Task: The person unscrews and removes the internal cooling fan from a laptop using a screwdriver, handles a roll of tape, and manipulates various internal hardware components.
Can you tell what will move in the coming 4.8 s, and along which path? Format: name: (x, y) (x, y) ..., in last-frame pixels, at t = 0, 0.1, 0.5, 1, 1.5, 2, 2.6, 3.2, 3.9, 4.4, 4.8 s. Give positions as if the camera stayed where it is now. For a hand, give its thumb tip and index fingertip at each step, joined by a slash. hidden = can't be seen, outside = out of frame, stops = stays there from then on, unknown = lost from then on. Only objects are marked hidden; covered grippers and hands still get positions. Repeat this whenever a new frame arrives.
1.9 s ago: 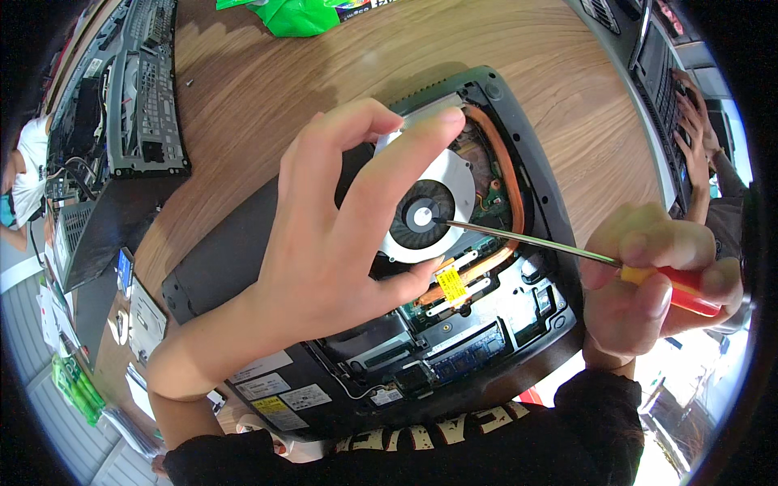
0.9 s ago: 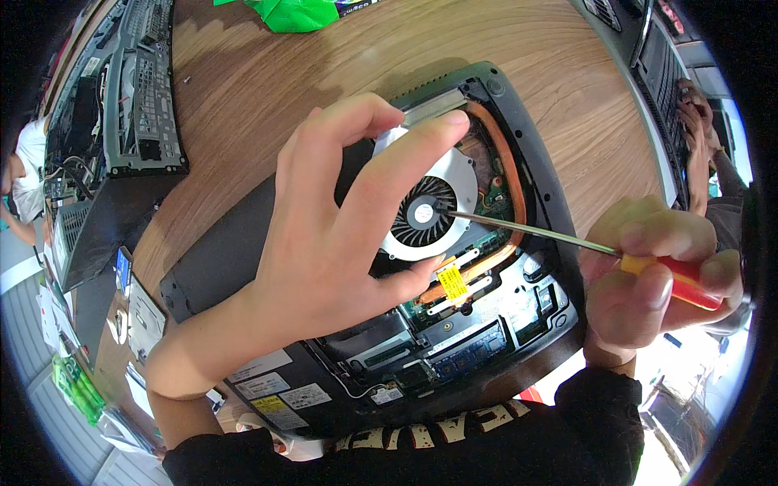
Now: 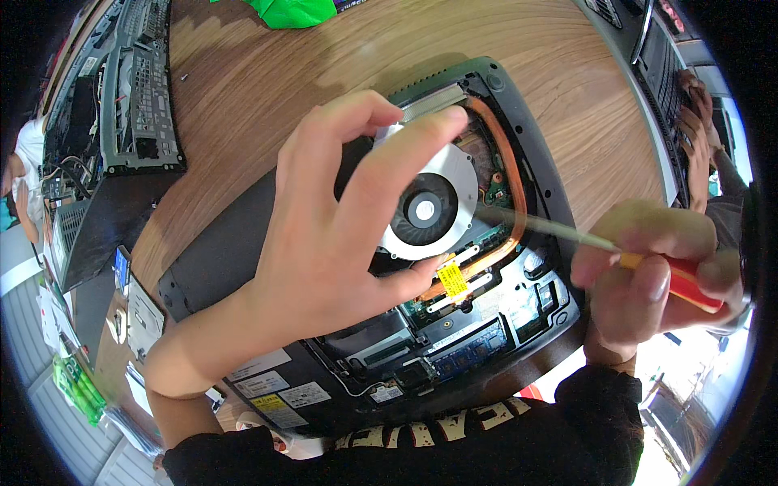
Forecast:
silver laptop cooling fan: (424, 210) (426, 210) (430, 211) (429, 211) (426, 211) (428, 211) (435, 214) (417, 202) (443, 218) (433, 206) (430, 202)
red and yellow screwdriver: (627, 259) (641, 277) (641, 250) (637, 245) (638, 231) (638, 250) (641, 250) (601, 278) (609, 312) (635, 317) (607, 317)
left hand: (407, 242)/(445, 119) (407, 240)/(445, 120) (408, 242)/(449, 118) (407, 242)/(449, 118) (405, 242)/(450, 121) (407, 243)/(452, 123) (407, 248)/(460, 131) (407, 237)/(443, 117) (423, 250)/(474, 134) (418, 244)/(458, 121) (411, 241)/(450, 116)
right hand: (662, 271)/(708, 263) (665, 273)/(704, 256) (674, 260)/(709, 234) (670, 253)/(706, 232) (667, 245)/(708, 224) (661, 262)/(704, 245) (664, 255)/(703, 254) (638, 321)/(682, 272) (621, 346)/(677, 362) (651, 353)/(708, 332) (641, 352)/(703, 316)

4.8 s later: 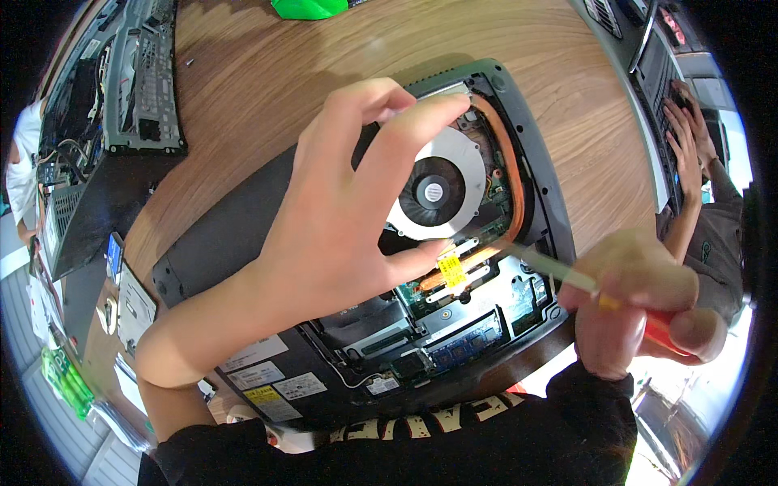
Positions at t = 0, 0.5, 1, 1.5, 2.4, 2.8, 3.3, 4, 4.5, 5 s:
red and yellow screwdriver: (607, 299) (637, 279) (648, 292) (631, 299) (618, 232) (632, 232) (608, 260) (641, 292) (623, 260) (621, 259)
right hand: (639, 333)/(696, 295) (640, 330)/(696, 297) (646, 314)/(705, 290) (640, 305)/(701, 292) (643, 244)/(690, 220) (647, 248)/(699, 214) (631, 283)/(691, 252) (642, 310)/(709, 276) (632, 292)/(691, 266) (636, 286)/(688, 267)

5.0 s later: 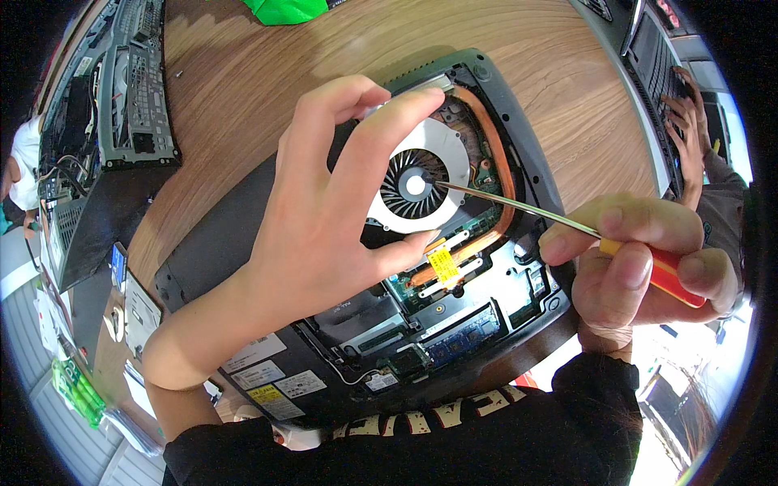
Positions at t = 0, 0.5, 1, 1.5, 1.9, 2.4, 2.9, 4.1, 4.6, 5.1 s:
red and yellow screwdriver: (608, 245) (606, 250) (608, 250) (600, 226) (605, 239) (624, 226) (615, 239) (607, 191) (614, 182) (630, 208)
right hand: (627, 274)/(680, 252) (618, 270)/(662, 253) (637, 264)/(673, 251) (612, 260)/(654, 242) (598, 275)/(652, 243) (655, 241)/(680, 204) (655, 238)/(691, 210) (633, 205)/(674, 178) (657, 179)/(683, 141) (660, 209)/(689, 186)

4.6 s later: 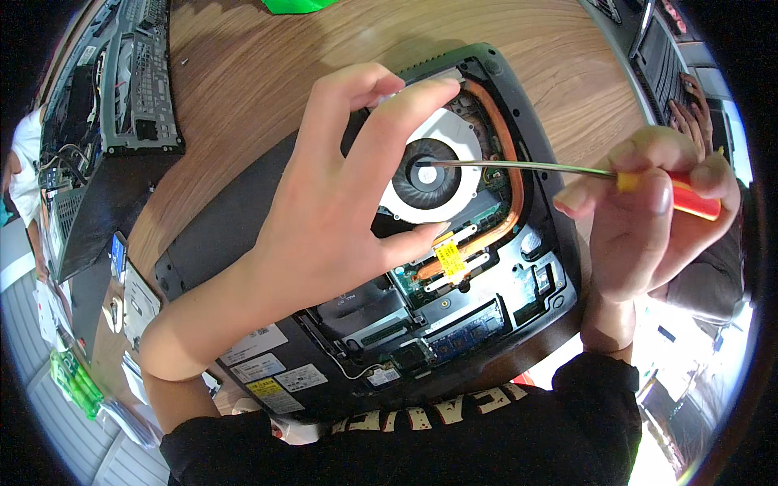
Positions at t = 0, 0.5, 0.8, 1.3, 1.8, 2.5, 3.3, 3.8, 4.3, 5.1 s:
silver laptop cooling fan: (427, 174) (438, 174) (444, 179) (481, 158) (480, 161) (488, 153) (492, 149) (482, 156) (448, 170) (444, 182)
red and yellow screwdriver: (626, 181) (641, 207) (621, 177) (631, 143) (644, 182) (633, 249) (640, 210) (655, 184) (619, 211) (606, 289)
left hand: (415, 216)/(450, 92) (425, 217)/(457, 93) (454, 225)/(469, 88) (479, 207)/(498, 103) (480, 205)/(499, 103) (483, 203)/(497, 107) (489, 196)/(498, 102) (482, 209)/(496, 110) (434, 213)/(470, 95) (435, 223)/(473, 106)
right hand: (668, 181)/(694, 145) (670, 210)/(698, 189) (645, 191)/(643, 176) (654, 157)/(649, 130) (650, 190)/(663, 161) (645, 248)/(637, 212) (651, 212)/(674, 187) (646, 176)/(664, 159) (622, 206)/(692, 227) (617, 334)/(665, 345)

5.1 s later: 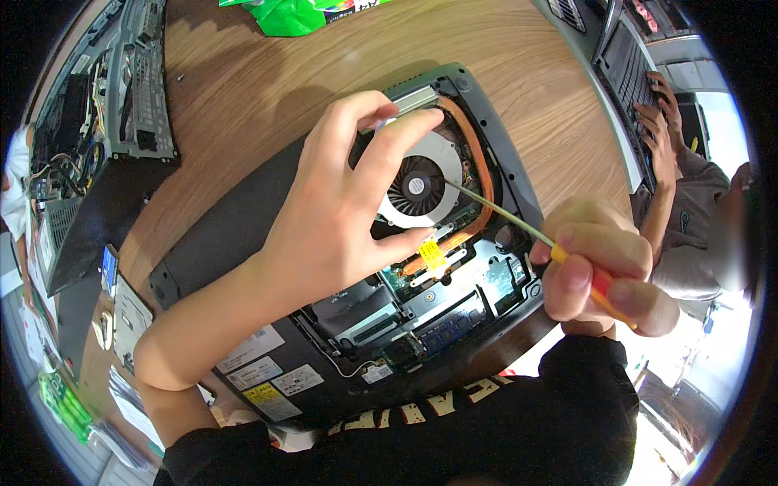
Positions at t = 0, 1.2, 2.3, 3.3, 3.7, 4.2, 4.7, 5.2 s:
silver laptop cooling fan: (416, 186) (418, 184) (420, 176) (398, 239) (400, 239) (418, 175) (425, 155) (451, 159)
red and yellow screwdriver: (558, 253) (553, 307) (593, 78) (614, 103) (598, 102) stops
left hand: (410, 224)/(437, 120) (407, 215)/(435, 120) (361, 190)/(440, 106) (412, 274)/(373, 197) (416, 274)/(376, 202) (393, 212)/(439, 124) (395, 182)/(464, 126) (435, 178)/(459, 130)
right hand: (575, 289)/(623, 292) (561, 334)/(606, 312) (608, 69)/(627, 72) (632, 96)/(658, 100) (612, 94)/(644, 92) stops

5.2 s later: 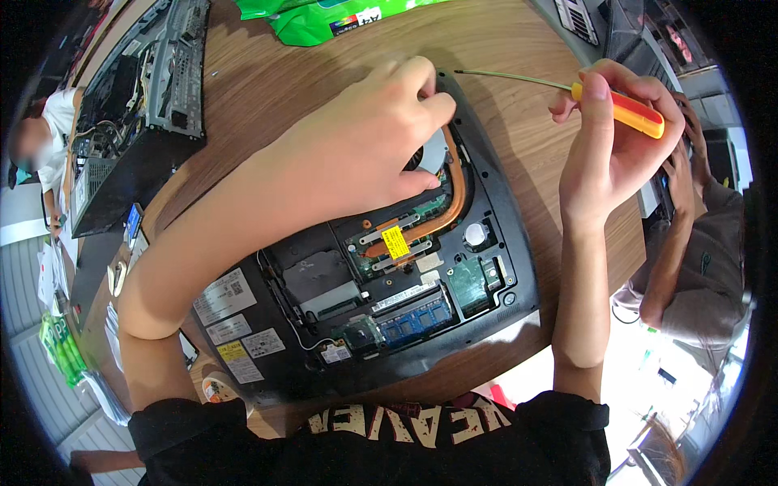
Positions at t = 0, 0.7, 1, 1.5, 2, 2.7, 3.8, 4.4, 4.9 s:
silver laptop cooling fan: (425, 152) (417, 151) (412, 150) (395, 145) stops
red and yellow screwdriver: (576, 91) (570, 87) (570, 88) (571, 89) (570, 90) (564, 92) (553, 65) (564, 62) (638, 226)
left hand: (417, 174)/(440, 128) (405, 171)/(435, 120) (404, 176)/(443, 112) (367, 177)/(384, 106) (393, 175)/(405, 111) (394, 178)/(420, 121) (177, 228)/(185, 207) (256, 399)/(200, 376) (261, 405)/(195, 384)
right hand: (588, 79)/(633, 78) (580, 82)/(627, 79) (587, 79)/(628, 85) (580, 82)/(630, 79) (579, 86)/(630, 81) (571, 88)/(624, 81) (542, 55)/(564, 40) (546, 54)/(560, 41) (647, 231)/(668, 235)

